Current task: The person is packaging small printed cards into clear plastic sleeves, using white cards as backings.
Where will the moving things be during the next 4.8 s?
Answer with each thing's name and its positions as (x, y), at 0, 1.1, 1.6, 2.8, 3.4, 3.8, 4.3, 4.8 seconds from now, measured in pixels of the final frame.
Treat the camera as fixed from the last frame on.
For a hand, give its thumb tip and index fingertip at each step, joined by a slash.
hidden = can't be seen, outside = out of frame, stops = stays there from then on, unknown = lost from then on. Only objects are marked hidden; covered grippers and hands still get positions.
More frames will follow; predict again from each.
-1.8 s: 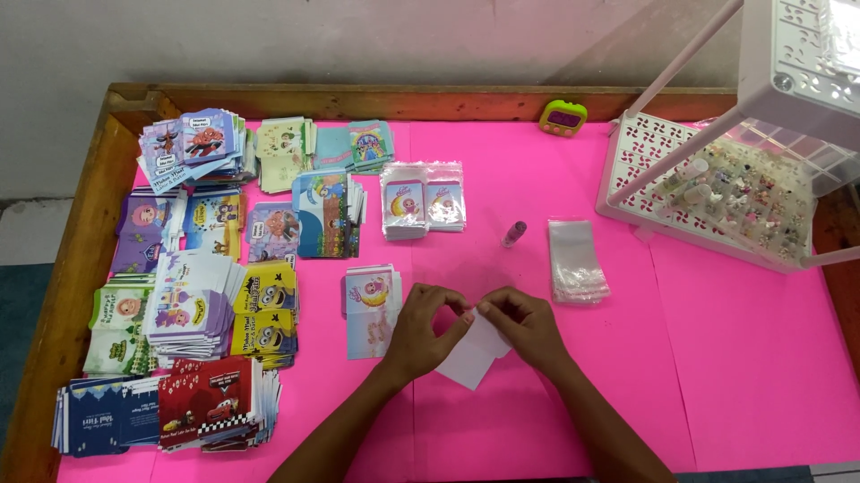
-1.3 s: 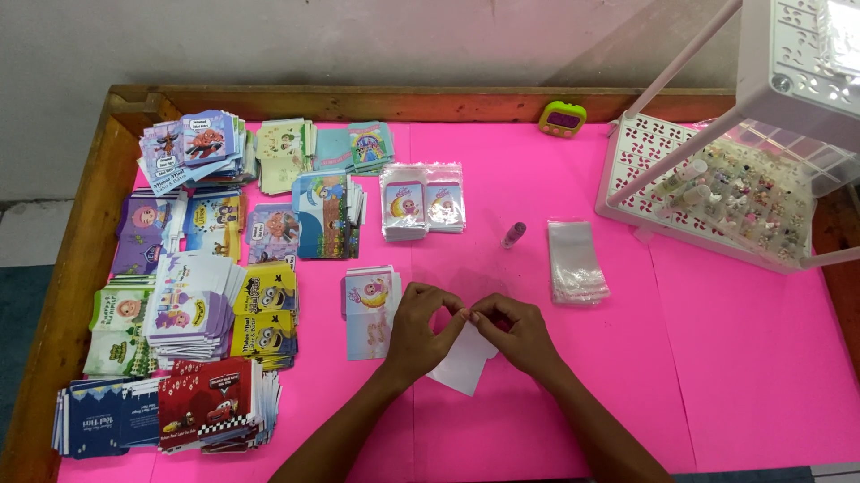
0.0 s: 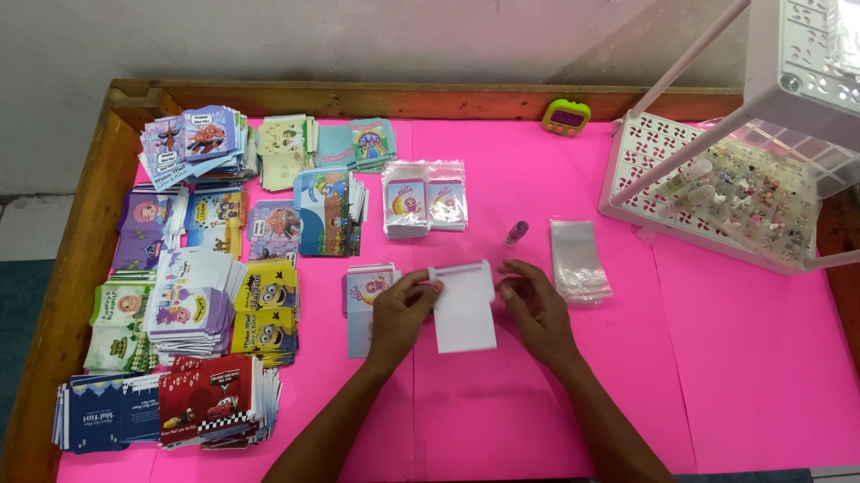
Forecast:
folding card with moon and girl print: (464, 307) (484, 287) (484, 285) (473, 275) (472, 312) (463, 335) (442, 317) (473, 300)
left hand: (438, 287)/(438, 276) (468, 313)/(462, 282) (464, 306)/(459, 281) (455, 301)/(451, 278) (475, 308)/(461, 286) (470, 308)/(469, 309) (441, 290)/(443, 292) (488, 331)/(492, 328)
right hand: (507, 292)/(505, 263) (492, 297)/(498, 287) (479, 316)/(507, 268) (520, 286)/(545, 253) (486, 305)/(483, 297) (472, 321)/(470, 322) (471, 326)/(475, 332) (487, 295)/(482, 297)

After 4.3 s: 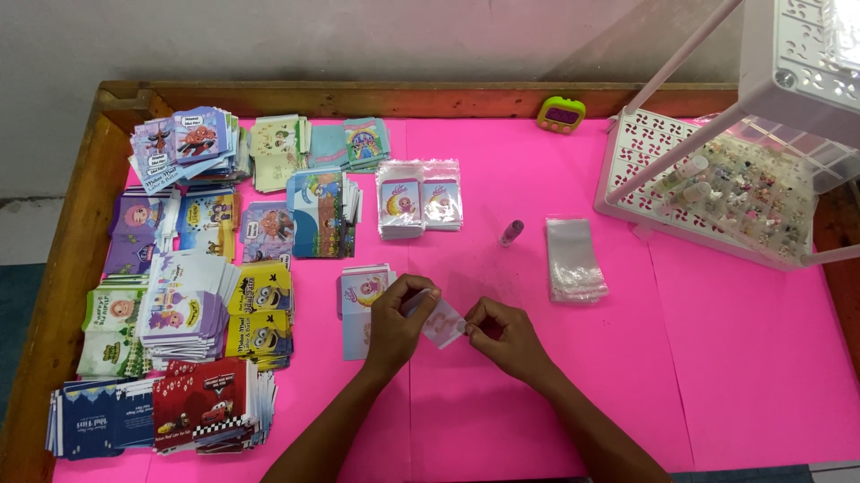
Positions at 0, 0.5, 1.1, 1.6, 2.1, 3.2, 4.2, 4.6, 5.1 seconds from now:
folding card with moon and girl print: (437, 319) (468, 302) (465, 335) (463, 337) (440, 299) (480, 292) (481, 316) (479, 307) (490, 303)
clear plastic sleeve: hidden hidden hidden hidden hidden hidden (568, 253) (567, 255) (527, 283)
left hand: (435, 292)/(438, 293) (483, 333)/(487, 330) (461, 305)/(464, 304) (459, 305)/(460, 313) (408, 279)/(414, 283) (465, 307)/(462, 301) (465, 313)/(461, 290) (470, 330)/(470, 313) (474, 323)/(476, 302)
right hand: (467, 327)/(471, 334) (482, 296)/(477, 298) (468, 312)/(460, 314) (470, 315)/(464, 321) (489, 306)/(485, 306) (470, 318)/(489, 278) (572, 262)/(571, 254) (561, 267)/(566, 266) (528, 277)/(531, 275)

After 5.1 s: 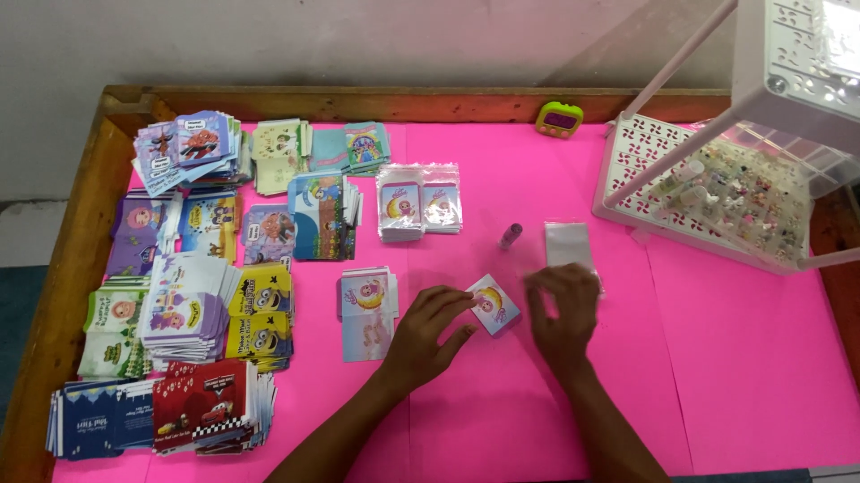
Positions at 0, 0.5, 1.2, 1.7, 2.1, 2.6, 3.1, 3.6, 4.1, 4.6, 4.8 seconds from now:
folding card with moon and girl print: (490, 305) (487, 302) (493, 297) (489, 300) (477, 308) (475, 304) (459, 291) stops
clear plastic sleeve: (527, 284) (457, 287) (447, 286) (436, 273) (427, 267) (448, 281) (451, 278) (458, 282) (467, 278) (468, 281) (466, 290)
left hand: (474, 324)/(476, 303) (430, 288)/(443, 276) (418, 281)/(427, 267) (419, 280)/(426, 269) (432, 286)/(440, 272) (453, 303)/(441, 264) (446, 296)/(425, 259) (460, 310)/(442, 270) (462, 312)/(451, 280) (452, 301)/(450, 294) (448, 297)/(449, 288)
right hand: (528, 278)/(530, 277) (497, 293)/(495, 278) (500, 294)/(506, 276) (500, 299)/(510, 280) (491, 305)/(495, 288) (486, 304)/(497, 281) (481, 309)/(495, 279) (480, 306)/(498, 266) (482, 309)/(495, 272) (481, 311)/(495, 275) (482, 312)/(495, 279)

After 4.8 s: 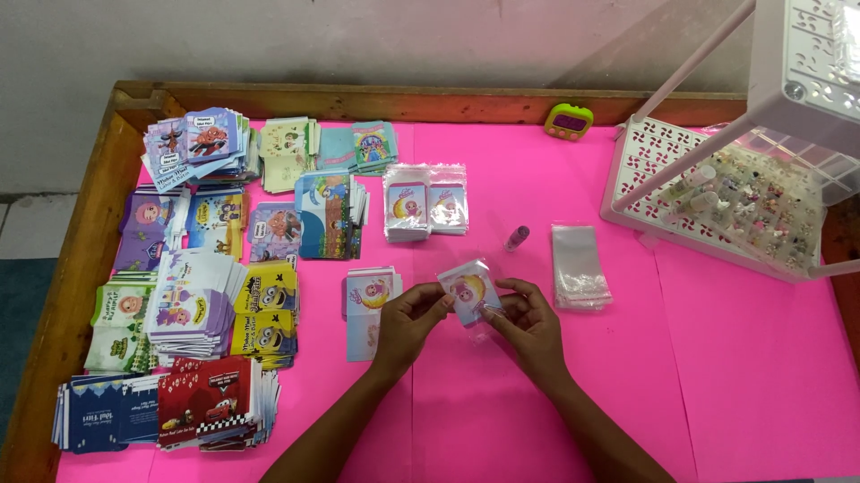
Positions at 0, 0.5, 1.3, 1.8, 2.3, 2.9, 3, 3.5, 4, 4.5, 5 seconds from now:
clear plastic sleeve: (470, 293) (473, 291) (468, 294) (477, 293) (478, 294) (477, 295) (477, 295) (475, 299) (475, 301) (475, 273) (487, 289)
left hand: (453, 300)/(454, 291) (452, 300)/(453, 295) (442, 289)/(440, 281) (436, 287)/(437, 280) (443, 293)/(443, 288) (443, 292)/(444, 284) (443, 292)/(442, 285) (439, 291)/(443, 284) (441, 292)/(442, 285) (447, 298)/(445, 289) (458, 301)/(458, 291)
right hand: (486, 316)/(501, 282) (489, 310)/(504, 281) (486, 313)/(500, 279) (494, 308)/(510, 273) (497, 307)/(516, 276) (494, 308)/(513, 275) (497, 306)/(514, 275) (491, 312)/(513, 272) (490, 313)/(513, 269) (538, 282)/(523, 263) (489, 305)/(490, 306)

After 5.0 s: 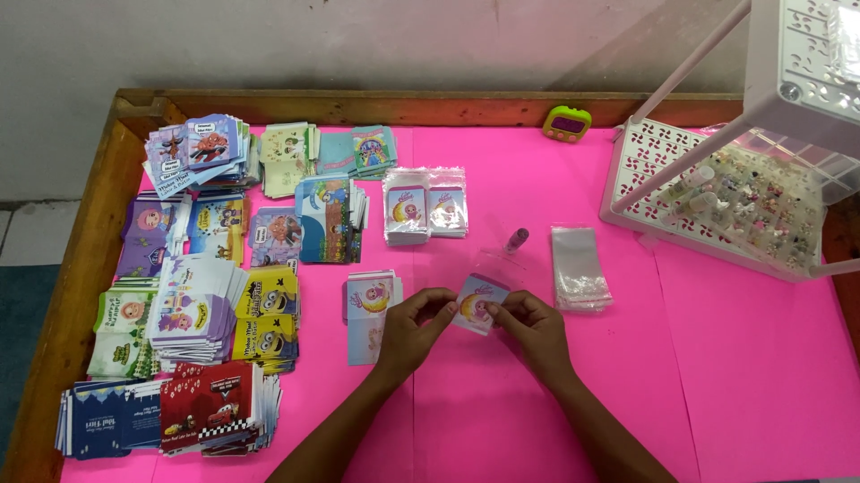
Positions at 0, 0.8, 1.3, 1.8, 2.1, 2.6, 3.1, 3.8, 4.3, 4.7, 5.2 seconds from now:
folding card with moon and girl print: (478, 305) (479, 316) (479, 324) (478, 326) (479, 328) (476, 329) (478, 328) (484, 328) (470, 296) stops
clear plastic sleeve: (485, 293) (485, 305) (486, 315) (485, 317) (485, 318) (483, 320) (485, 319) (489, 319) (470, 287) stops
left hand: (456, 305)/(457, 294) (457, 312)/(459, 306) (458, 316)/(462, 310) (459, 317)/(462, 311) (459, 318)/(461, 312) (457, 315)/(460, 307) (460, 319)/(460, 313) (464, 329)/(467, 320) (465, 317)/(460, 307) stops
right hand: (488, 308)/(489, 309) (501, 303)/(507, 287) (495, 309)/(504, 294) (495, 307)/(499, 302) (497, 308)/(501, 303) (490, 315)/(494, 300) (494, 314)/(496, 301) (496, 308)/(496, 296) (508, 301)/(529, 262) (486, 311)/(485, 308) (488, 306)/(484, 296)

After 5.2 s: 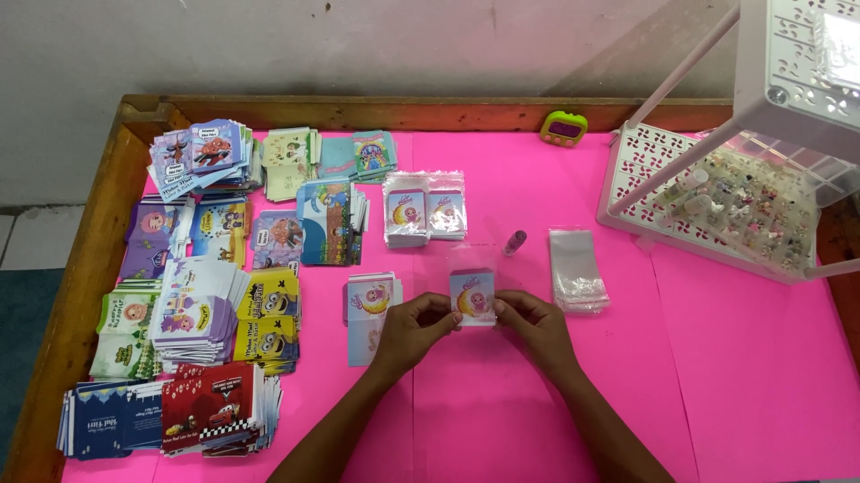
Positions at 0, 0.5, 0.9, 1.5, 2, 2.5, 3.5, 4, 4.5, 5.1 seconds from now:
folding card with moon and girl print: (473, 298) (464, 285) (463, 282) (454, 272) (448, 212) stops
clear plastic sleeve: (473, 287) (464, 274) (463, 272) (454, 263) (447, 204) stops
left hand: (463, 317)/(461, 311) (454, 302)/(455, 299) (446, 302)/(439, 278) (427, 291)/(419, 275) (450, 309)/(450, 299) stops
right hand: (488, 306)/(483, 297) (482, 311)/(485, 297) (481, 310)/(483, 302) (471, 298)/(476, 291) (463, 233)/(471, 224) (449, 245)/(465, 228) (443, 241)/(436, 228) (440, 241)/(441, 217) (446, 242)/(458, 210) (449, 241)/(454, 217)

